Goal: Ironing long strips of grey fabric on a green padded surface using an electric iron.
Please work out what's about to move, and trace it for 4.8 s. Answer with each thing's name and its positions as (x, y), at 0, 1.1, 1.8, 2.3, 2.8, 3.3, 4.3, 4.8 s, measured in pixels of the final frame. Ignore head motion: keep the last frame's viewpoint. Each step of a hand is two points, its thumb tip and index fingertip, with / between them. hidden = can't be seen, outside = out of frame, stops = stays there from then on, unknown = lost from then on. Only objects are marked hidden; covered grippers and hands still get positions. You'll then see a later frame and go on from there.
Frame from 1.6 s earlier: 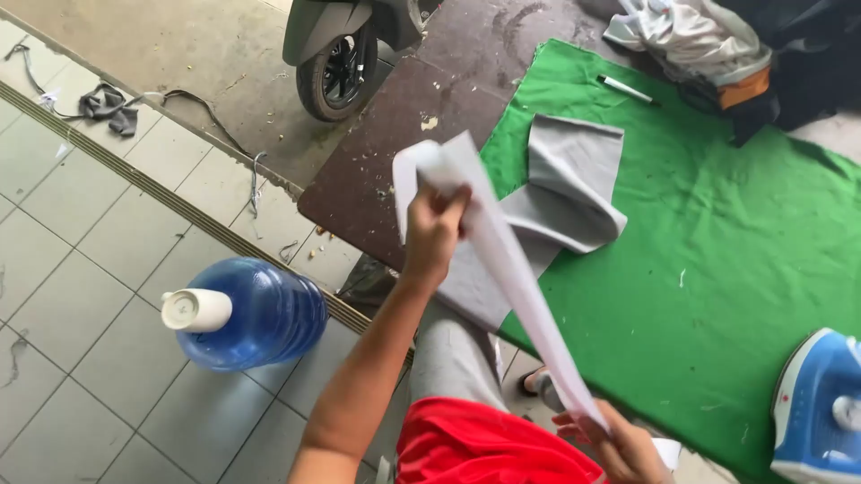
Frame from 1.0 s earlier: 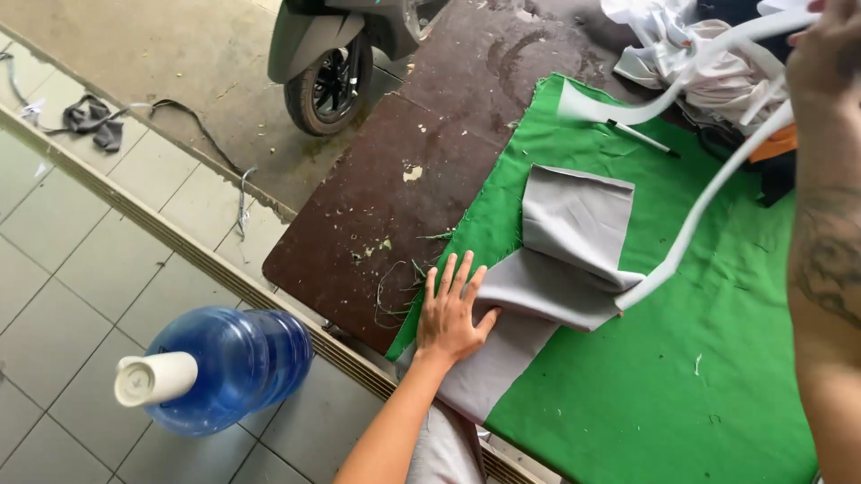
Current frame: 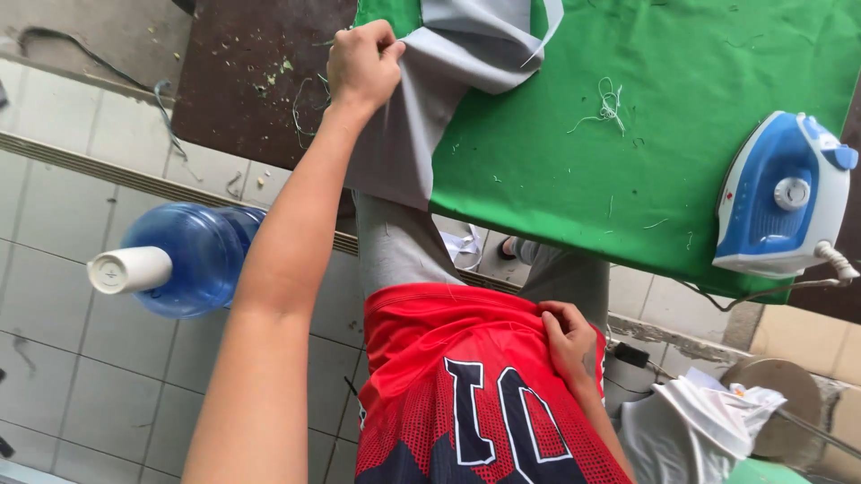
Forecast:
blue and white electric iron: (783, 195) outside (854, 225) outside stops
long grey fabric strip: (430, 81) (415, 61) (385, 93) (385, 113) (382, 85) (317, 118) (403, 203) (194, 273)
long grey fabric strip: (444, 67) (421, 50) (390, 83) (390, 104) (390, 72) (337, 95) (418, 213) (475, 328)
left hand: (399, 46)/(388, 56) (408, 144)/(398, 132) (378, 125)/(371, 121) (379, 119)/(372, 116) (367, 118)/(364, 117) (259, 129)/(272, 129) (338, 274)/(355, 270) (86, 327)/(62, 302)
right hand: (549, 314)/(540, 308) outside (855, 240)/outside (634, 132)/(679, 108) (435, 193)/(424, 202) (418, 165)/(425, 138) (472, 292)/(484, 296) (597, 405)/(598, 389)

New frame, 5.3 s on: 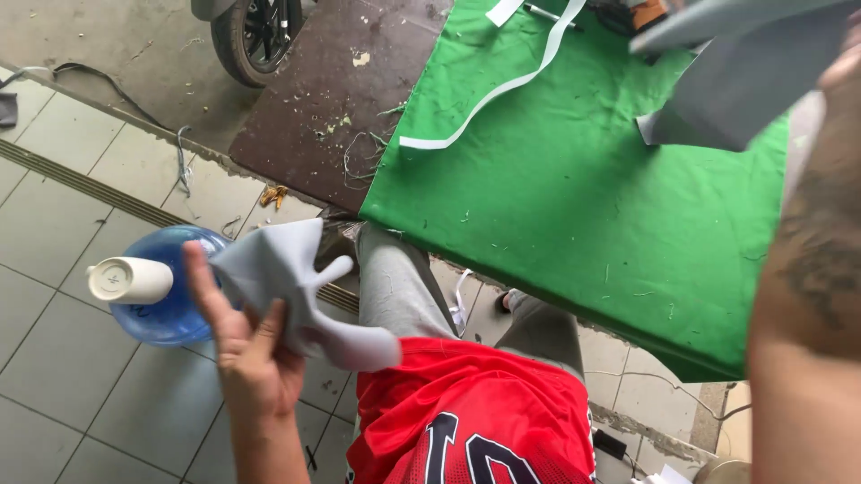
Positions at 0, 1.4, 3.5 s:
long grey fabric strip: (289, 289) (527, 272) (527, 223)
left hand: (287, 300)/(193, 255) (465, 194)/(466, 172) (474, 112)/(458, 86)

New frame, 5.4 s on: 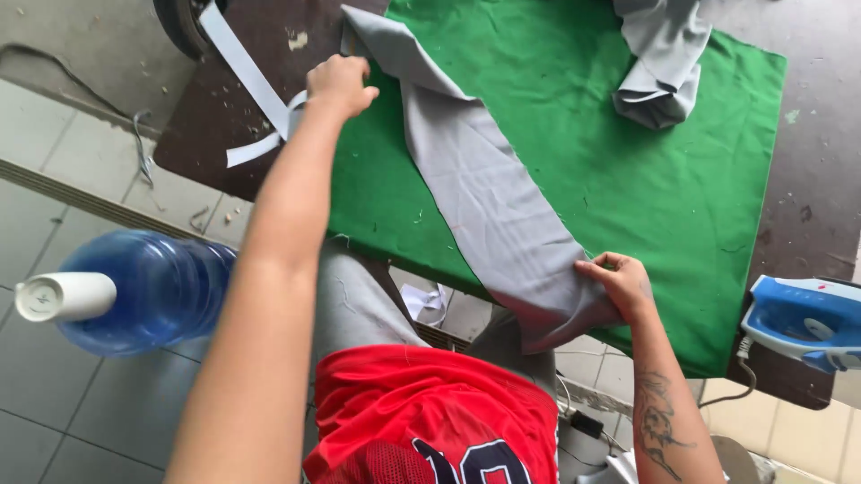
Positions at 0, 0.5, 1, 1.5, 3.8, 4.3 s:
long grey fabric strip: (484, 195) (474, 204) (480, 187) (499, 202) (537, 192) (537, 192)
white interfacing strip: (256, 87) (242, 93) (242, 93) (310, 108) (491, 165) (507, 180)
left hand: (369, 92)/(362, 89) (378, 77)/(375, 66) unknown
right hand: (575, 268)/(589, 278) (576, 282)/(589, 291) (571, 274)/(579, 283) (599, 304)/(602, 300) (551, 267)/(550, 276) (552, 271)/(549, 264)

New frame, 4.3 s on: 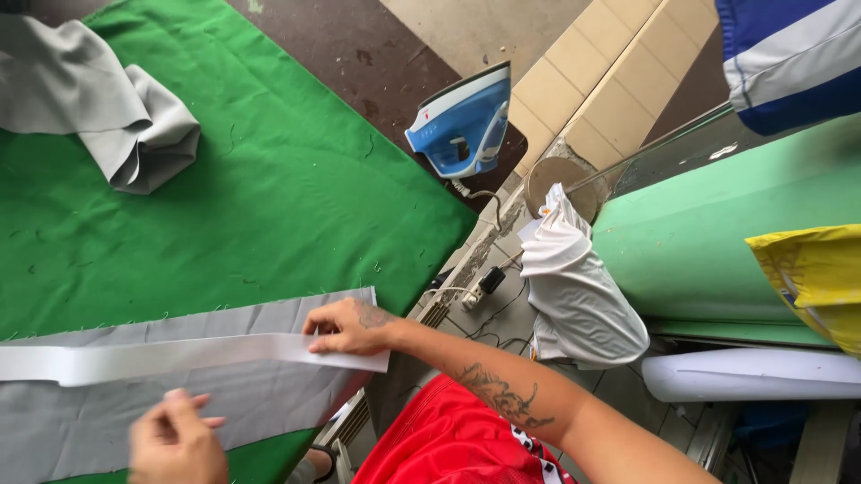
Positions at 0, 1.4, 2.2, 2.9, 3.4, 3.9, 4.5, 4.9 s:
blue and white electric iron: (461, 124) (461, 124) (461, 124) (461, 124) (472, 102) (508, 213) (501, 271) (484, 294)
white interfacing strip: (175, 355) (162, 410) (233, 329) (179, 341) (79, 379) stops
left hand: (172, 393)/(190, 403) (174, 421)/(168, 402) (114, 361)/(105, 393) (290, 354)/(279, 338) (336, 342)/(323, 322) (347, 353)/(336, 343) (503, 315)/(497, 291) (485, 325)/(483, 299)
right hand: (313, 350)/(307, 341) (311, 380)/(281, 388) (327, 324)/(334, 334) (341, 318)/(372, 322) (450, 150)/(466, 128) (548, 185)/(540, 193) (579, 244)/(534, 254) (541, 267)/(496, 264)

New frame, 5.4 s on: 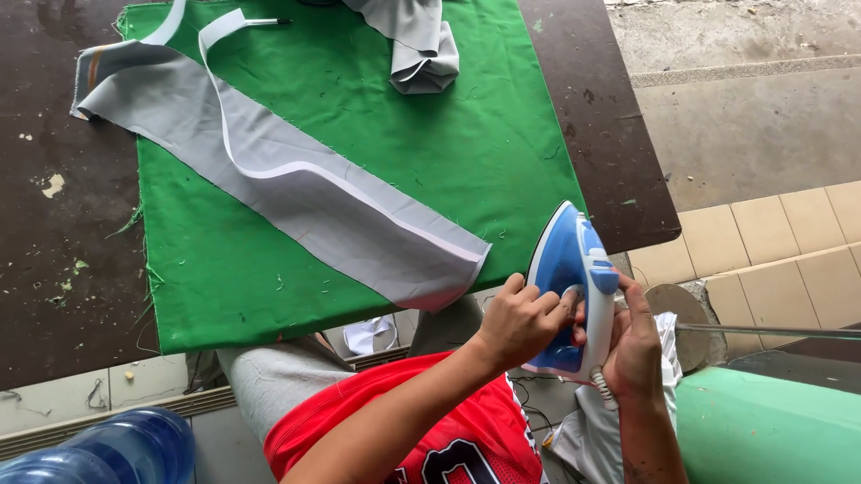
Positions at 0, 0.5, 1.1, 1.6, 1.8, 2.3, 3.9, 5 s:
blue and white electric iron: (572, 293) (572, 283) (571, 289) (578, 285) (577, 290) (571, 291) (588, 346) (615, 348)
left hand: (566, 302)/(577, 289) (552, 287)/(559, 293) (565, 302)/(573, 296) (599, 308)/(573, 321) (579, 303)/(569, 317) (581, 313)/(563, 319) (593, 316)/(573, 326) (577, 367)/(566, 368)
right hand: (634, 284)/(599, 277) (631, 273)/(591, 281) (620, 299)/(597, 283) (626, 303)/(610, 290) (618, 302)/(602, 298) (607, 302)/(593, 300) (645, 327)/(642, 326) (644, 390)/(647, 357)

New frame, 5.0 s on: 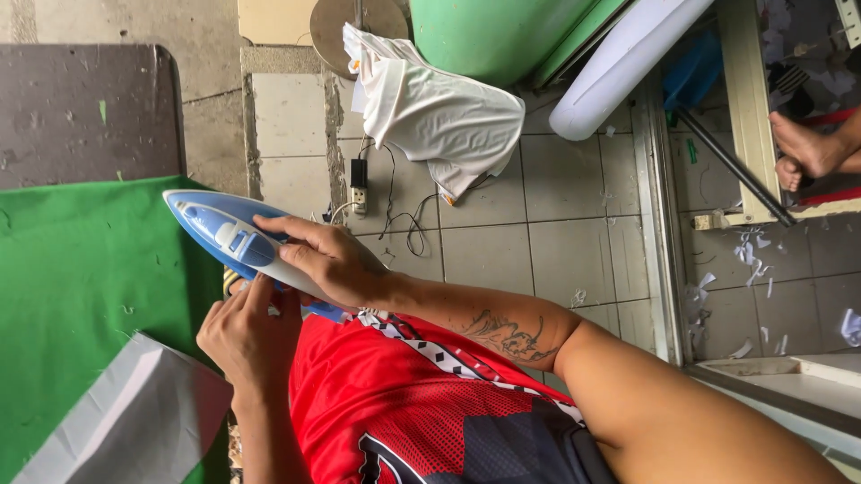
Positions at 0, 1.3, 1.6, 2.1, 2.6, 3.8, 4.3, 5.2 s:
blue and white electric iron: (249, 249) (242, 236) (242, 232) (251, 236) (257, 233) (237, 254) (248, 243) (231, 236)
left hand: (277, 287)/(270, 309) (261, 266)/(265, 301) (276, 269)/(270, 285) (290, 278)/(276, 284) (281, 270)/(278, 289) (280, 298)/(268, 307) (202, 367)/(210, 366) (176, 443)/(139, 446)
right hand: (288, 245)/(257, 219) (276, 253)/(263, 210) (278, 247)/(263, 207) (286, 245)/(272, 209) (290, 248)/(272, 209) (269, 268)/(252, 231) (272, 255)/(262, 210) (252, 262)/(243, 202)

